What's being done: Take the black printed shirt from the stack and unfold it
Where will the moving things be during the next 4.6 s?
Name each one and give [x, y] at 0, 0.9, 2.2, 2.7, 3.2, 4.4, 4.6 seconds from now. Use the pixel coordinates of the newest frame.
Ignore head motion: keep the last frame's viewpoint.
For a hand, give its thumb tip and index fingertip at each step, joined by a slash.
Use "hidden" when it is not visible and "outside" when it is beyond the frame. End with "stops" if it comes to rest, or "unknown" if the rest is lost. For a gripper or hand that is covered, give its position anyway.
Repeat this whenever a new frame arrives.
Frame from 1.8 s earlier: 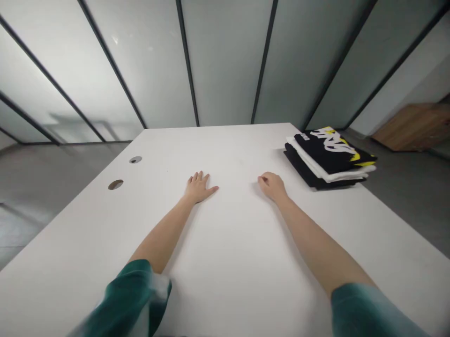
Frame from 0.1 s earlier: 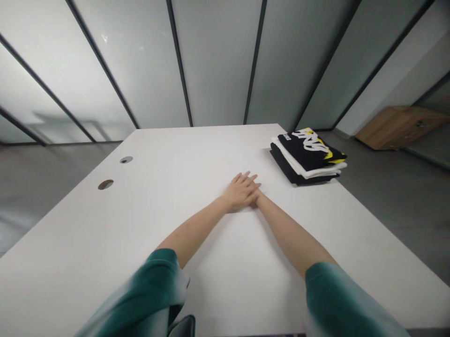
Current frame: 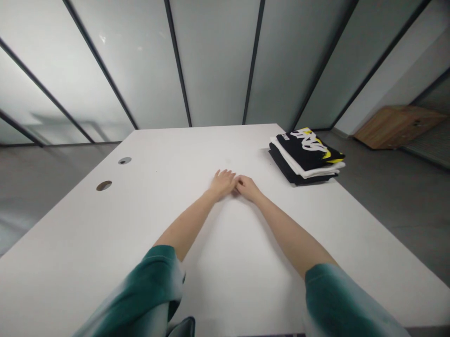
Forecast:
black printed shirt: [309, 149] [309, 149] [305, 144] [212, 187] [212, 188] [212, 186] [203, 184]
left hand: [236, 180]/[236, 177] [194, 183]/[191, 176] [193, 183]/[192, 176] [197, 181]/[192, 169] [201, 184]/[195, 182] [199, 183]/[198, 176] [219, 189]/[215, 186]
right hand: [232, 182]/[230, 182] [242, 171]/[243, 187] [299, 157]/[301, 156] [253, 175]/[245, 174] [230, 190]/[230, 192] [240, 183]/[239, 179] [224, 199]/[222, 197]

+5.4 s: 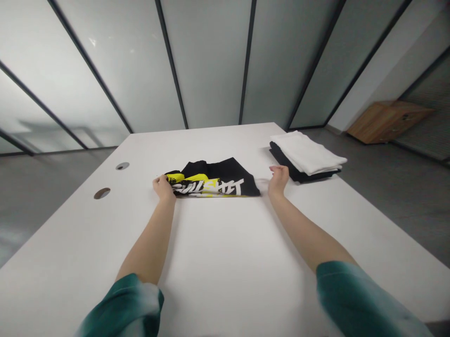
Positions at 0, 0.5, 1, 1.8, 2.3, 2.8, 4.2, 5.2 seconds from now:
black printed shirt: [212, 180] [206, 180] [204, 186] [209, 189] [223, 188] [216, 188] [201, 190] [203, 191]
left hand: [167, 176]/[164, 173] [204, 183]/[198, 181] [205, 188]/[208, 188] [222, 187]/[218, 192] [184, 167]/[186, 169] [147, 178]/[144, 178] [163, 144]/[164, 137] [181, 179]/[172, 176]
right hand: [273, 169]/[271, 169] [236, 186]/[236, 182] [240, 181]/[238, 178] [229, 190]/[223, 189] [256, 170]/[256, 170] [270, 177]/[274, 180] [233, 193]/[230, 189] [232, 195]/[233, 191]

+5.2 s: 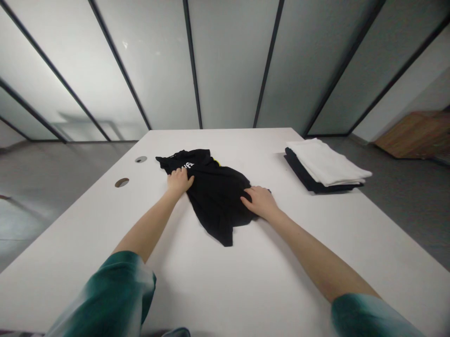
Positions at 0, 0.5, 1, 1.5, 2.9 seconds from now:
black printed shirt: [213, 190] [214, 189] [199, 189] [177, 177] [170, 178]
left hand: [193, 177]/[185, 173] [215, 173]/[197, 169] [195, 181]/[188, 170] [183, 177]/[174, 170] [182, 181]/[178, 177]
right hand: [242, 198]/[243, 194] [246, 192]/[243, 197] [249, 190]/[247, 195] [248, 190]/[246, 195] [251, 188]/[250, 193]

